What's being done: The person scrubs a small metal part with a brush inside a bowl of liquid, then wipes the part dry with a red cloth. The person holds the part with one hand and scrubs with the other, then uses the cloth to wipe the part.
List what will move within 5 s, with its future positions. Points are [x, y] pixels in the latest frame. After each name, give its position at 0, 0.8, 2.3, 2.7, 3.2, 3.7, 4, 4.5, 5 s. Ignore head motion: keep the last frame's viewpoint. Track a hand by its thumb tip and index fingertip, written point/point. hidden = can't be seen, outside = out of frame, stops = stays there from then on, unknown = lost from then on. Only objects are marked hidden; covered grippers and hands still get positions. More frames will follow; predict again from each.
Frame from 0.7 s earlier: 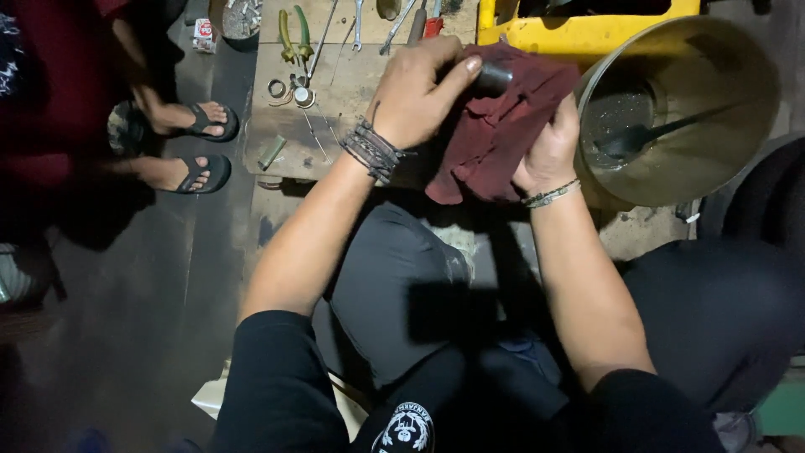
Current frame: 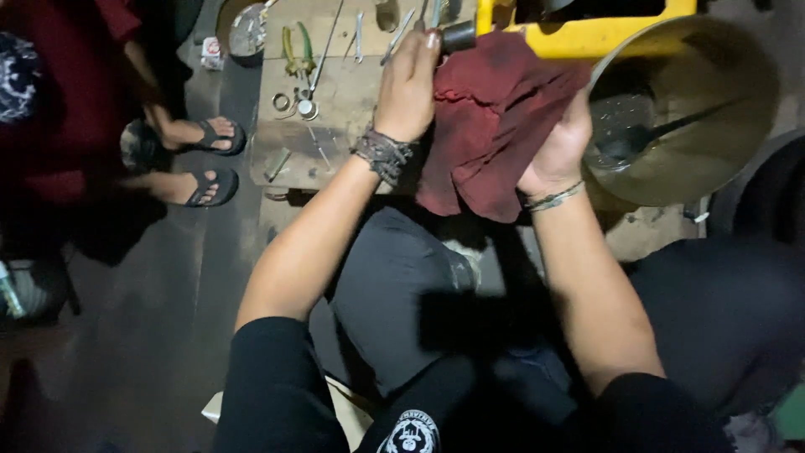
red cloth: [493, 123] [422, 104] [507, 122] [490, 110] [496, 111] [496, 104] [502, 107] [498, 142] [499, 154]
dark cylindrical metal part: [457, 37] hidden [484, 75] [488, 79] [492, 84] hidden hidden hidden [506, 121]
left hand: [429, 37]/[439, 57] [335, 40]/[347, 29] [463, 62]/[444, 85] [487, 81]/[472, 104] [482, 70]/[465, 97] [488, 81]/[477, 107] [503, 103]/[488, 120] [497, 104]/[481, 109] [512, 131]/[497, 109]
right hand: [554, 74]/[503, 50] [472, 151]/[489, 134] [524, 94]/[526, 83] [489, 101]/[494, 73] [534, 94]/[512, 70] [498, 103]/[503, 86] [531, 98]/[517, 100] [524, 87]/[495, 91] [518, 104]/[508, 100]

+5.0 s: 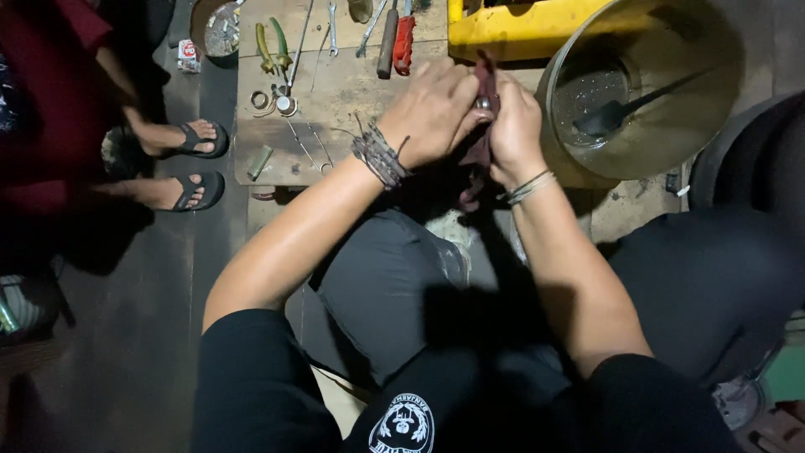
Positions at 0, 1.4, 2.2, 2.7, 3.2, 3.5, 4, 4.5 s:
red cloth: [479, 136] [446, 138] [437, 153] [452, 121] [456, 105] [478, 86] [466, 159] [465, 159]
dark cylindrical metal part: [483, 102] [429, 46] [431, 52] [446, 61] [452, 71] [467, 88] [486, 94] [486, 95]
left hand: [489, 111]/[474, 90] [404, 37]/[410, 52] [410, 41]/[413, 60] [426, 48]/[440, 72] [437, 48]/[437, 93] [463, 65]/[459, 109] [493, 102]/[466, 85] [486, 97]/[471, 85]
right hand: [494, 84]/[484, 81] [472, 105]/[475, 107] [444, 124]/[450, 137] [487, 82]/[494, 78] [467, 82]/[477, 72] [465, 93]/[483, 77] [507, 62]/[482, 77] [517, 70]/[481, 76]

